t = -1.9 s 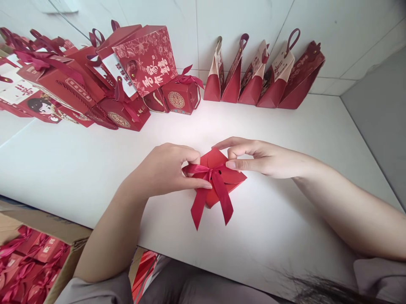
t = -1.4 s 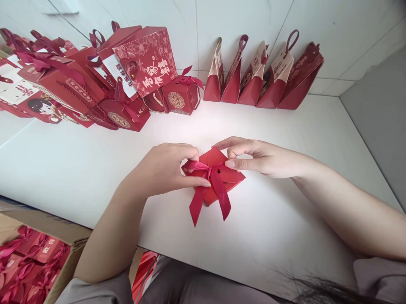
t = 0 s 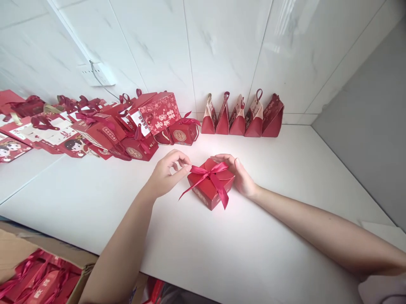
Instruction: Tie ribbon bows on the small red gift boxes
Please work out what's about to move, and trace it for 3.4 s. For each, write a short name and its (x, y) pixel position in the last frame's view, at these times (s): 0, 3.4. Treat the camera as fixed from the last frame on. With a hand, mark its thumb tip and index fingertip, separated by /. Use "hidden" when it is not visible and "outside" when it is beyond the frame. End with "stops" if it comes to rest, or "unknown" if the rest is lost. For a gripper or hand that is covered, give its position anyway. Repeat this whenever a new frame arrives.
small red gift box with ribbon bow: (211, 182) (209, 167)
right hand: (234, 160)/(216, 158) (215, 187)/(222, 147)

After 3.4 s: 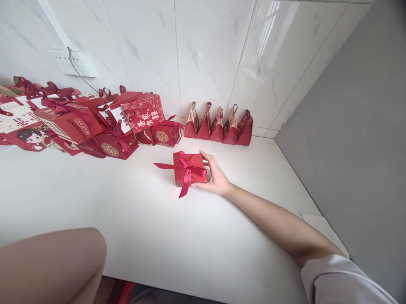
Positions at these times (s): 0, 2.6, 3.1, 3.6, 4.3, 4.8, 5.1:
small red gift box with ribbon bow: (189, 170) (188, 173) (188, 173) (187, 173) (186, 165) (176, 175) (177, 176)

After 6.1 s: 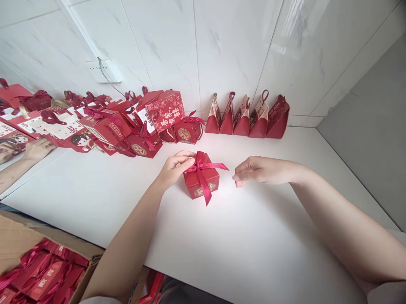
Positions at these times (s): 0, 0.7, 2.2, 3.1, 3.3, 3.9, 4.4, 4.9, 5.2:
small red gift box with ribbon bow: (201, 177) (203, 176) (207, 188) (208, 184) (208, 184) (216, 173) (212, 161) (211, 152) (212, 154)
left hand: (195, 159)/(198, 168) (195, 161)/(186, 170) (206, 187)/(191, 178) (202, 188)/(195, 177) (201, 188)/(203, 161) (201, 177)/(201, 157) (206, 170)/(204, 153) (201, 153)/(204, 149) (201, 156)/(204, 152)
right hand: (234, 180)/(240, 188) (226, 178)/(233, 183) (218, 174)/(222, 182) (220, 163)/(218, 177) (220, 159)/(218, 172) (230, 186)/(215, 155) (219, 171)/(214, 151) (224, 160)/(223, 142) (224, 161)/(223, 142)

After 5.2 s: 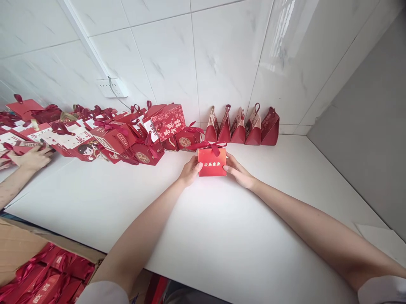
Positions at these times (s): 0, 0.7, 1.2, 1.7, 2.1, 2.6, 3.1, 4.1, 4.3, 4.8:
small red gift box with ribbon bow: (212, 160) (208, 159) (210, 161) (212, 154) (209, 153) (212, 156) (215, 152) (211, 156) stops
left hand: (202, 162)/(204, 159) (194, 156)/(203, 157) (198, 162)/(202, 157) (199, 156)/(201, 156) (201, 158)/(203, 153) (199, 157)/(205, 155) (208, 164)/(204, 153) (191, 153)/(214, 161) (190, 153)/(215, 165) (190, 153)/(217, 167)
right hand: (224, 166)/(222, 149) (221, 162)/(219, 153) (223, 167)/(220, 151) (224, 162)/(228, 147) (222, 165)/(224, 149) (222, 164)/(222, 151) (219, 167)/(230, 145) (222, 165)/(223, 148) stops

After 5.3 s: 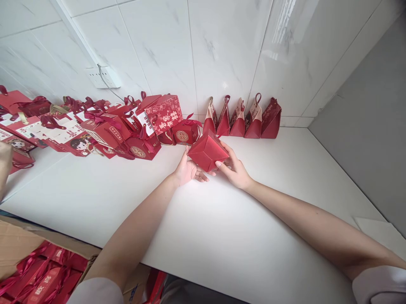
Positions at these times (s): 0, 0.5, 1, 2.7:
small red gift box with ribbon bow: (207, 152) (207, 148) (205, 163) (133, 187)
left hand: (187, 147)/(213, 161) (191, 151)/(206, 150) (189, 157)/(189, 149) (118, 210)/(123, 160)
right hand: (217, 163)/(223, 141) (226, 156)/(227, 138) (233, 154)/(232, 144) (228, 152)/(226, 153)

